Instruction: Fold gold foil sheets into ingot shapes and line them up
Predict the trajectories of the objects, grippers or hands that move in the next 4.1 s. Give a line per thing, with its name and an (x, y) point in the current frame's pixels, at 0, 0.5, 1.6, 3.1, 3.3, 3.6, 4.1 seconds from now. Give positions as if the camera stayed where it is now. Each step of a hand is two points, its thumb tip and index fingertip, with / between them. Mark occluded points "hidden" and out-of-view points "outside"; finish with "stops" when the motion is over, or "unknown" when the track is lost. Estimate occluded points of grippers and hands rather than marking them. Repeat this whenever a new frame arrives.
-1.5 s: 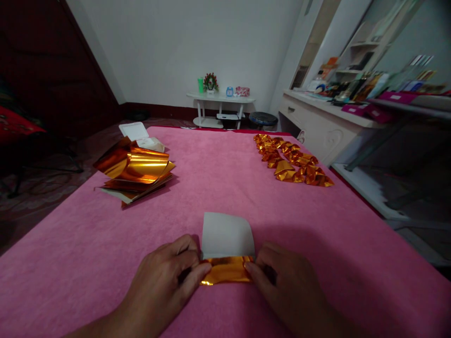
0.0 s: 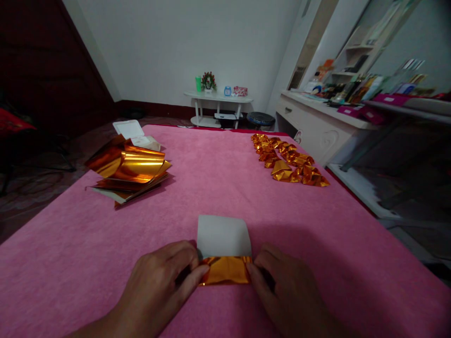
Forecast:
gold foil sheet with white backing: (224, 251) (225, 250) (228, 251) (221, 258) (222, 256) (222, 253) (233, 212)
left hand: (202, 267)/(194, 277) (202, 265)/(196, 275) (225, 290)/(244, 289) (181, 325)/(196, 321) (178, 312)/(200, 309) (206, 255)/(189, 252) (226, 244)/(220, 222)
right hand: (253, 263)/(255, 279) (253, 265)/(256, 278) (258, 266)/(258, 268) (252, 293)/(238, 269) (253, 286)/(240, 279) (247, 281)/(246, 279) (241, 230)/(245, 209)

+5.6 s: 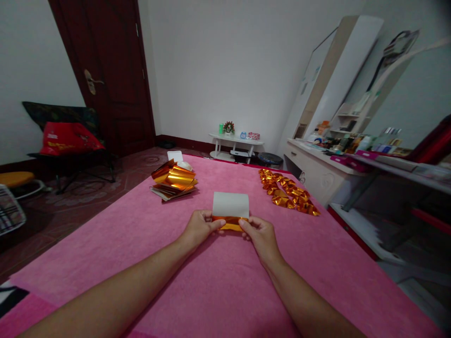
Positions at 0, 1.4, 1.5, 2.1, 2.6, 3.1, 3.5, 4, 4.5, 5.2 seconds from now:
gold foil sheet with white backing: (230, 211) (228, 218) (229, 218) (233, 222) (231, 220) (228, 220) (231, 219) (234, 223) (230, 222) (237, 221)
left hand: (230, 222)/(229, 222) (221, 225)/(215, 211) (221, 224)/(218, 209) (220, 223)/(222, 226) (235, 231)/(224, 224) (210, 223)/(216, 224) (228, 237)/(231, 235) (227, 199)/(230, 188) (226, 208)/(224, 202) (237, 199)/(236, 202)
right hand: (241, 220)/(241, 228) (242, 228)/(242, 232) (244, 228)/(244, 225) (199, 260)/(216, 219) (226, 265)/(234, 230) (241, 245)/(235, 230) (248, 243)/(239, 226) (241, 210)/(239, 209) (245, 211)/(246, 218) (238, 199)/(238, 203)

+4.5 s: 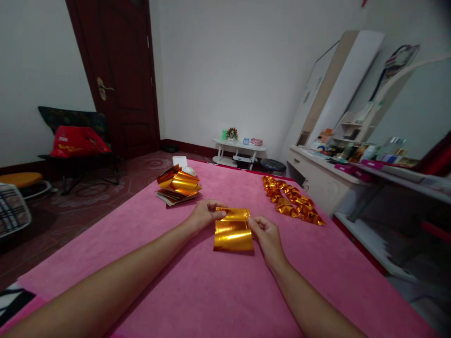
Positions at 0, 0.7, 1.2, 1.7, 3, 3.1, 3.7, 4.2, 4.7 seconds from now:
gold foil sheet with white backing: (233, 230) (241, 229) (231, 213) (241, 213) (239, 216) (238, 216) (238, 220) (238, 223) (240, 219)
left hand: (230, 215)/(228, 208) (241, 206)/(240, 209) (229, 195)/(224, 200) (227, 191)/(223, 191) (234, 203)/(233, 197) (235, 204)/(235, 199) (238, 218)/(241, 206) (239, 215)/(241, 209) (237, 210)/(240, 208)
right hand: (250, 219)/(249, 226) (242, 206)/(242, 210) (261, 204)/(261, 213) (257, 205)/(260, 200) (253, 211)/(252, 204) (252, 212)/(251, 205) (247, 218)/(244, 206) (245, 216)/(243, 210) (249, 213)/(248, 210)

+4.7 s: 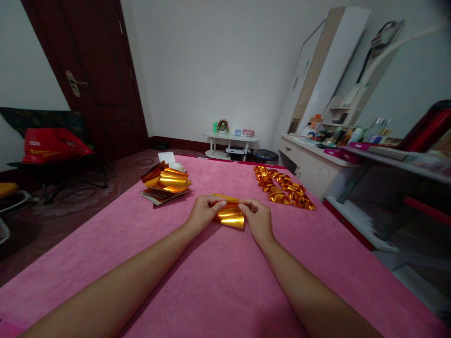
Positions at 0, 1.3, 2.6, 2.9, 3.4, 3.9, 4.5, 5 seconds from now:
left hand: (227, 203)/(230, 201) (226, 202)/(227, 200) (223, 203)/(223, 203) (224, 203)/(224, 204) (223, 201)/(224, 203) (222, 201)/(223, 200) stops
right hand: (240, 205)/(239, 202) (244, 204)/(244, 195) (243, 204)/(243, 204) (243, 204)/(244, 205) (245, 202)/(248, 204) (249, 201)/(252, 201) stops

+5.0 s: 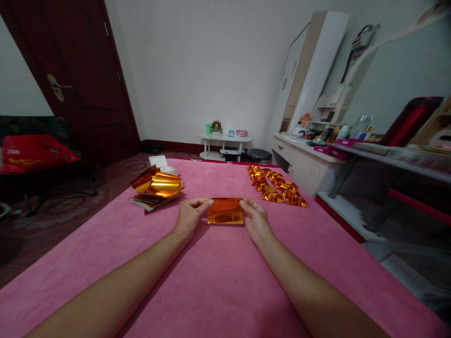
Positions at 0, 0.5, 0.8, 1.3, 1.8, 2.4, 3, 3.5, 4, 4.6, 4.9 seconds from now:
gold foil sheet with white backing: (226, 211) (227, 212) (225, 212) (225, 210) (227, 210) (227, 212) (228, 215) (225, 227) (226, 229) (223, 226) (224, 220)
left hand: (214, 201)/(213, 202) (215, 202)/(214, 203) (214, 201)/(213, 203) (213, 201)/(212, 202) (213, 201)/(213, 202) (214, 201)/(213, 203) (213, 203)/(205, 208) (211, 220)/(219, 214) (215, 222)/(222, 219) (215, 215)/(218, 206) (211, 209)/(214, 194)

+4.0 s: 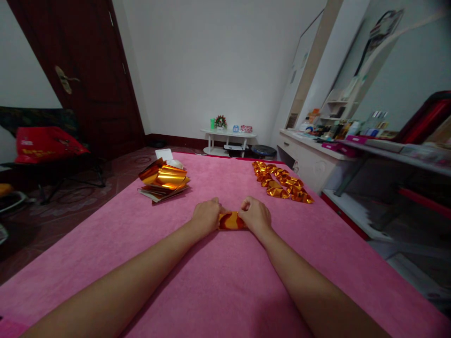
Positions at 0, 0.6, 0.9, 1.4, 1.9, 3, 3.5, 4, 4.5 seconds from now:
left hand: (220, 215)/(227, 212) (220, 208)/(223, 200) (217, 201)/(220, 188) (223, 200)/(223, 194) (228, 202)/(227, 208) (225, 203)/(224, 207) (220, 198)/(216, 203) (230, 207)/(228, 210) (221, 201)/(220, 205)
right hand: (244, 212)/(243, 211) (242, 211)/(239, 208) (243, 200)/(240, 193) (244, 199)/(241, 193) (241, 202)/(235, 199) (234, 206)/(231, 203) (239, 204)/(237, 209) (235, 207)/(234, 213) (240, 204)/(239, 210)

